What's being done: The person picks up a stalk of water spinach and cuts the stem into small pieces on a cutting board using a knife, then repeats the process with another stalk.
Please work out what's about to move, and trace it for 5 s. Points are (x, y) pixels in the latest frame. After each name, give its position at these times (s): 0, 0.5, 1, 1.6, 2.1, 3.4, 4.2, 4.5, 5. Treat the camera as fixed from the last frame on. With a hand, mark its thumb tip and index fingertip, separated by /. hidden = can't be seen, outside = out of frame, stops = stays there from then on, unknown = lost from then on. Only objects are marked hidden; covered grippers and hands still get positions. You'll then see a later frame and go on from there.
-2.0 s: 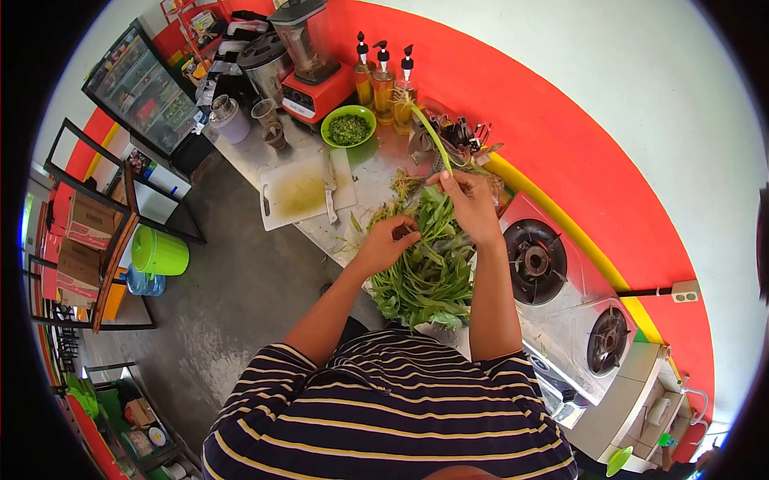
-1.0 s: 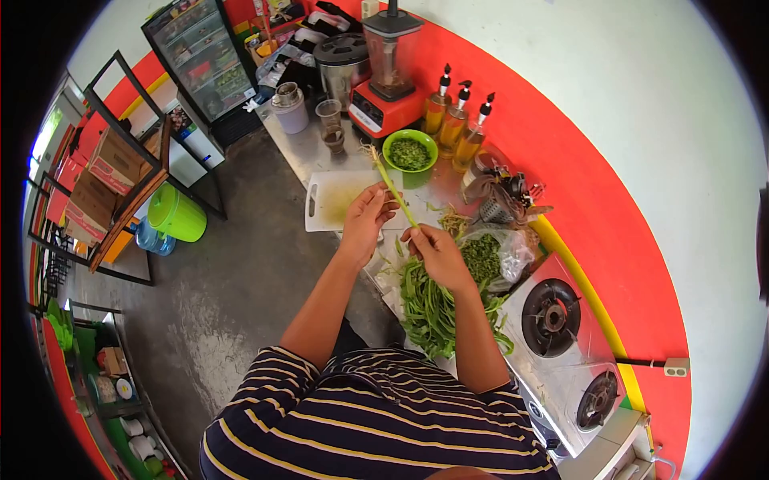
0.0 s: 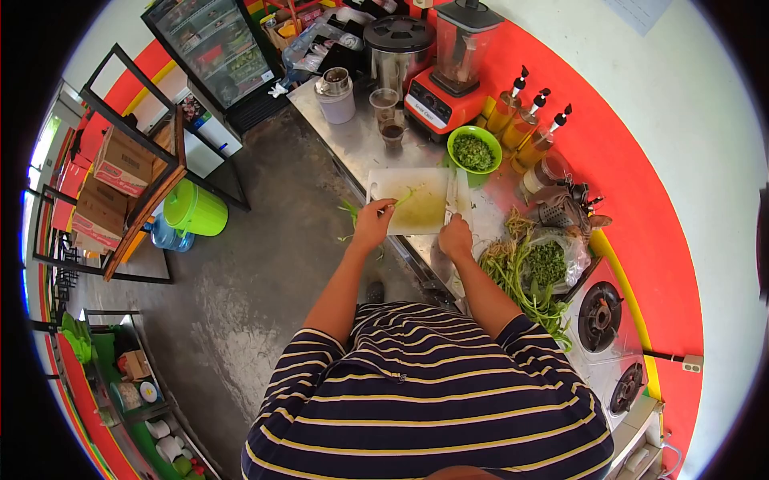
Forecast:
water spinach stalk: (375, 212) (381, 215) (393, 214) (399, 206) (394, 202) (426, 227) (423, 191) (405, 182) (416, 185)
kitchen knife: (451, 199) (448, 213) (422, 201) (417, 198) (422, 196) (533, 217) (440, 162) (416, 154) (410, 149)
left hand: (392, 205)/(394, 199) (398, 208)/(403, 203) (403, 202)/(400, 201) (403, 201)/(400, 200) (404, 204)/(398, 198) (510, 217)/(510, 213) (424, 163)/(428, 157) (396, 166)/(393, 158) (405, 183)/(407, 178)
right hand: (441, 224)/(454, 218) (445, 217)/(454, 219) (426, 220)/(435, 225) (417, 220)/(427, 226) (425, 218)/(436, 220) (534, 237)/(536, 241) (439, 197)/(447, 193) (416, 189)/(425, 191) (426, 181)/(433, 175)

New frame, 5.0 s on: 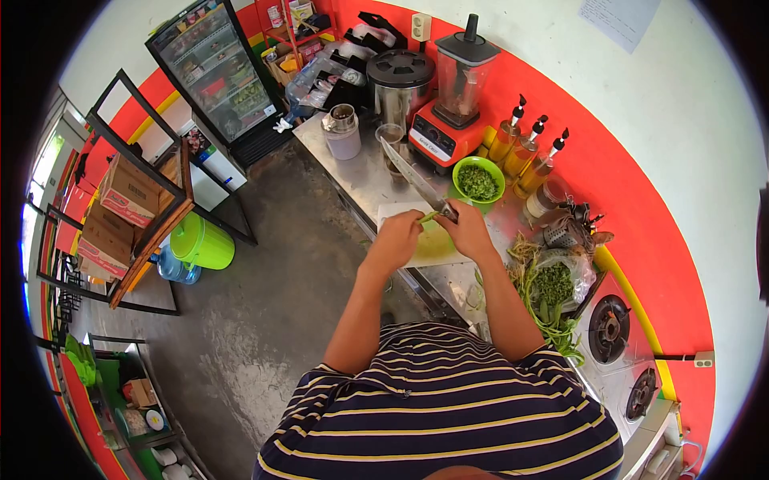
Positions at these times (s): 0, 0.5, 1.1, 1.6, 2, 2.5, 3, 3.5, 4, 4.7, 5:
water spinach stalk: (427, 218) (438, 194) (452, 192) (445, 203) (428, 223) (371, 192) (365, 203) (405, 187) (429, 193) (428, 195) (428, 218)
kitchen knife: (421, 185) (454, 185) (444, 191) (431, 196) (423, 203) (445, 220) (402, 230) (441, 234) (469, 202) (417, 206) (439, 195)
left hand: (419, 218)/(420, 213) (432, 215)/(434, 206) (442, 210)/(447, 206) (432, 214)/(440, 212) (420, 217)/(426, 215) (366, 214)/(370, 209) (357, 222)/(360, 216) (384, 208)/(390, 203) (414, 211)/(412, 190) (409, 220)/(406, 194) (418, 228)/(422, 210)
right hand: (438, 216)/(445, 209) (470, 215)/(468, 202) (453, 219)/(463, 190) (437, 223)/(444, 195) (432, 223)/(432, 207) (446, 218)/(442, 221) (404, 226)/(403, 234) (442, 224)/(439, 239) (480, 213)/(472, 207) (431, 216)/(432, 196) (448, 205)/(436, 197)

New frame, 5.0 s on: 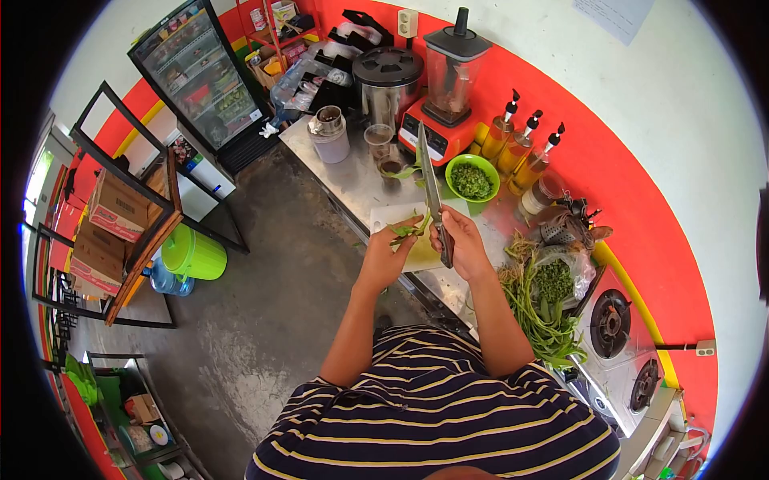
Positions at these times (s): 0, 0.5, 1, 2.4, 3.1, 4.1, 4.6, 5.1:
water spinach stalk: (423, 221) (429, 216) (419, 199) (378, 192) (332, 201) (407, 205) (394, 207) (348, 228)
kitchen knife: (434, 199) (435, 201) (402, 215) (418, 197) (403, 230) (396, 216) (384, 217) (421, 213)
left hand: (414, 235)/(417, 215) (421, 227)/(419, 218) (413, 224)/(413, 217) (370, 223)/(370, 219) (327, 227)/(328, 225) (408, 219)/(412, 208) (398, 223)/(402, 216) (349, 234)/(353, 225)
right hand: (444, 209)/(431, 201) (445, 212)/(436, 204) (426, 233)/(428, 208) (422, 209)/(421, 201) (408, 219)/(394, 228) (416, 234)/(414, 212) (402, 233)/(401, 210) (425, 208)/(419, 217)

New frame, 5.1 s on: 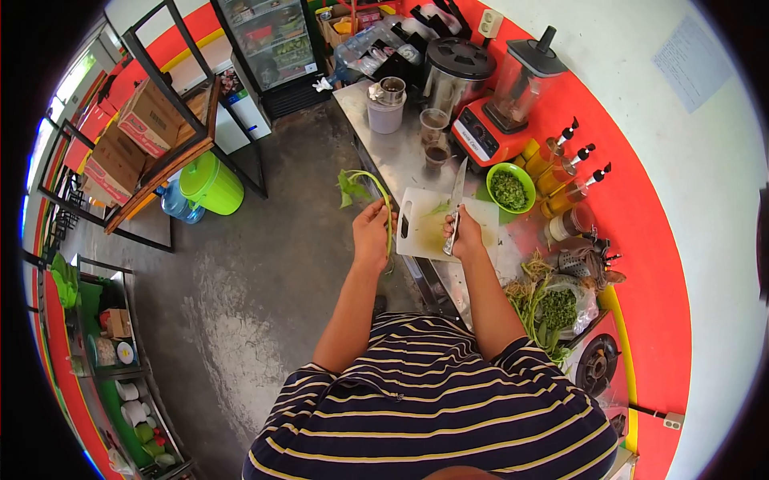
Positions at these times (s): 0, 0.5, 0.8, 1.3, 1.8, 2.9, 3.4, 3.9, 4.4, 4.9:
water spinach stalk: (386, 197) (390, 194) (406, 187) (449, 194) (449, 204) (408, 174) (415, 185) (433, 182) (462, 196) (462, 192)
kitchen knife: (457, 205) (442, 229) (466, 221) (466, 201) (440, 187) (474, 221) (450, 223) (485, 203) (453, 192) (442, 189)
left hand: (386, 203)/(391, 196) (388, 205)/(393, 201) (403, 204)/(408, 198) (439, 208)/(441, 205) (436, 212)/(437, 202) (402, 195)/(404, 189) (391, 197)/(399, 193) (420, 198)/(427, 198) (443, 204)/(450, 212) (440, 205)/(447, 216)
right hand: (462, 201)/(454, 209) (448, 217)/(440, 228) (472, 226)/(455, 230) (475, 217)/(469, 201) (457, 210)/(466, 179) (478, 217)/(469, 218) (453, 221)/(447, 231) (491, 215)/(483, 215) (460, 215)/(458, 197) (449, 216)/(458, 191)

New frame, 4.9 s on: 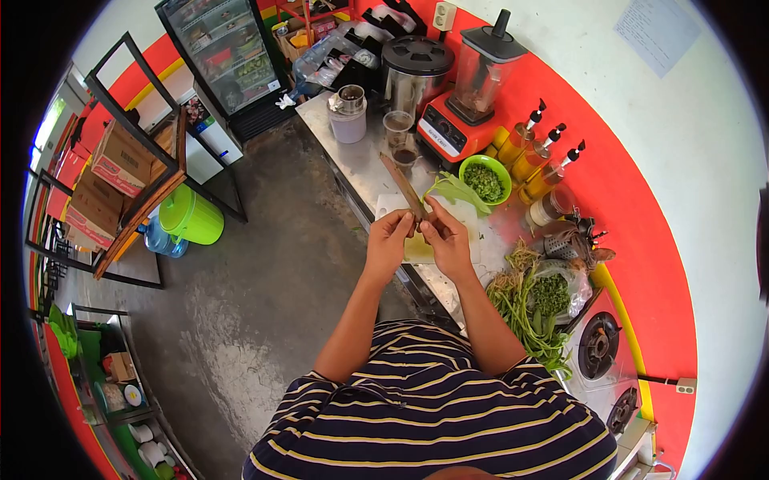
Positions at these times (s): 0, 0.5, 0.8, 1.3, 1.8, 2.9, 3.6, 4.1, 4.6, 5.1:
water spinach stalk: (430, 194) (406, 212) (373, 195) (364, 198) (398, 205) (407, 224) (407, 195) (397, 196) (424, 209) (415, 222)
kitchen knife: (410, 194) (429, 182) (464, 207) (415, 219) (457, 215) (415, 210) (448, 227) (427, 235) (448, 211) (415, 208)
left hand: (409, 211)/(418, 221) (394, 211)/(404, 217) (365, 207)/(377, 204) (367, 212)/(374, 209) (397, 216)/(400, 210) (426, 226)/(411, 221) (394, 214)/(391, 205) (384, 211)/(385, 206) (420, 214)/(423, 209) (406, 229)/(407, 224)
right hand: (421, 220)/(426, 193) (432, 207)/(434, 190) (470, 202)/(461, 202) (421, 216)/(416, 227) (466, 219)/(455, 224) (433, 234)/(433, 214) (456, 224)/(448, 231) (430, 224)/(426, 235) (463, 225)/(450, 216) (428, 225)/(425, 239)

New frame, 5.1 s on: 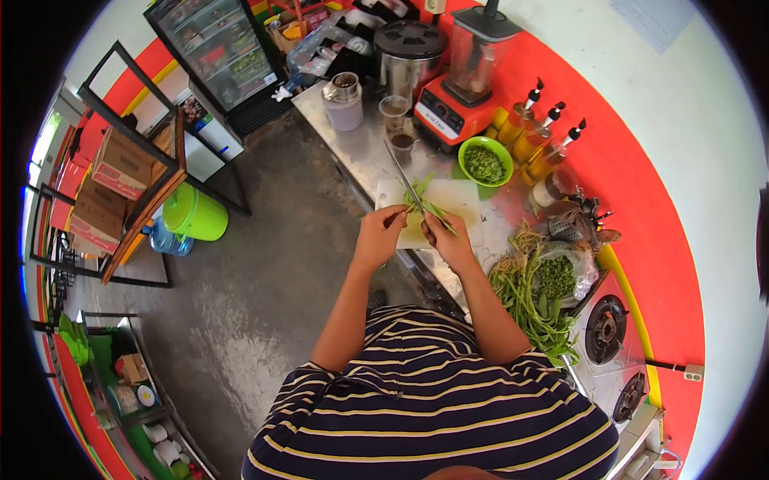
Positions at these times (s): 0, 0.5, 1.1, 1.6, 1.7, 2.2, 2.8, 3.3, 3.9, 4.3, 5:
water spinach stalk: (415, 206) (316, 211) (310, 202) (330, 201) (330, 200) (414, 194) (429, 223) (429, 223) (429, 223) (429, 223) (446, 233)
kitchen knife: (412, 192) (444, 202) (422, 219) (428, 216) (421, 216) (468, 232) (489, 231) (477, 224) (457, 235) (452, 237) (459, 235)
left hand: (404, 214)/(405, 209) (310, 213)/(312, 209) (301, 204)/(306, 199) (324, 199)/(329, 192) (323, 197)/(328, 194) (406, 191)/(415, 184) (421, 212)/(408, 181) (417, 219)/(409, 185) (413, 208)/(422, 176) (415, 206)/(429, 180) (442, 226)/(445, 222)
right hand: (426, 209)/(424, 223) (449, 198)/(442, 204) (429, 217)/(422, 226) (419, 229)/(427, 222) (414, 227)/(423, 222) (456, 255)/(464, 252) (482, 253)/(485, 251) (473, 244)/(479, 239) (447, 254)/(458, 251) (439, 257)/(453, 254) (443, 252)/(442, 259)

